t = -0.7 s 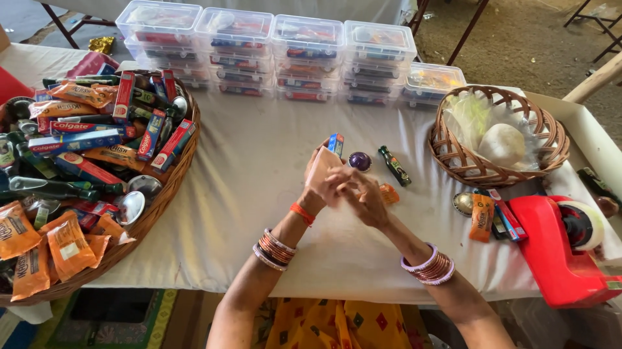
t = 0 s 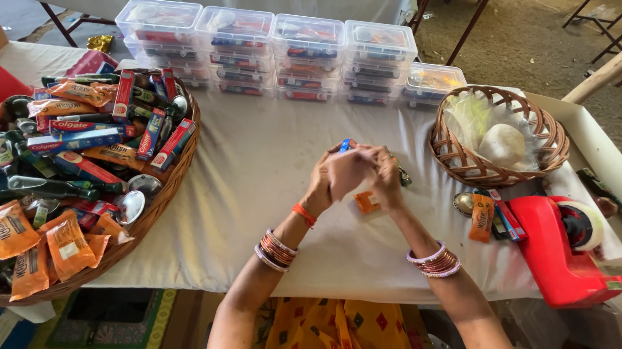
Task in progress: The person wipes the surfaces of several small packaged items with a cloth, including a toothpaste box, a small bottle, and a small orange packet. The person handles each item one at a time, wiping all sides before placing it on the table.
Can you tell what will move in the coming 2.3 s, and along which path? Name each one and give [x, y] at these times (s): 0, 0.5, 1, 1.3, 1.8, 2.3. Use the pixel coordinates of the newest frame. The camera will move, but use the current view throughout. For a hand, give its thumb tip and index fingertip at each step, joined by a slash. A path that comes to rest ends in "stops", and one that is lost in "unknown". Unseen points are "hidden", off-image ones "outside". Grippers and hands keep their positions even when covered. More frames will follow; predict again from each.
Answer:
pink cloth: [346, 173] [337, 165] [365, 154] [396, 155] [336, 159] [322, 155]
blue and red toothpaste box: [344, 148] [338, 178] [340, 168] [354, 173] [338, 185] hidden
left hand: [337, 153]/[346, 144] [337, 157]/[350, 146] [331, 156]/[340, 149] [347, 162]/[357, 157] [331, 155]/[349, 152] [317, 152]/[326, 140]
right hand: [359, 163]/[362, 155] [342, 181]/[350, 176] [378, 151]/[373, 140] [413, 142]/[408, 142] [341, 179]/[343, 171] [330, 190]/[321, 162]

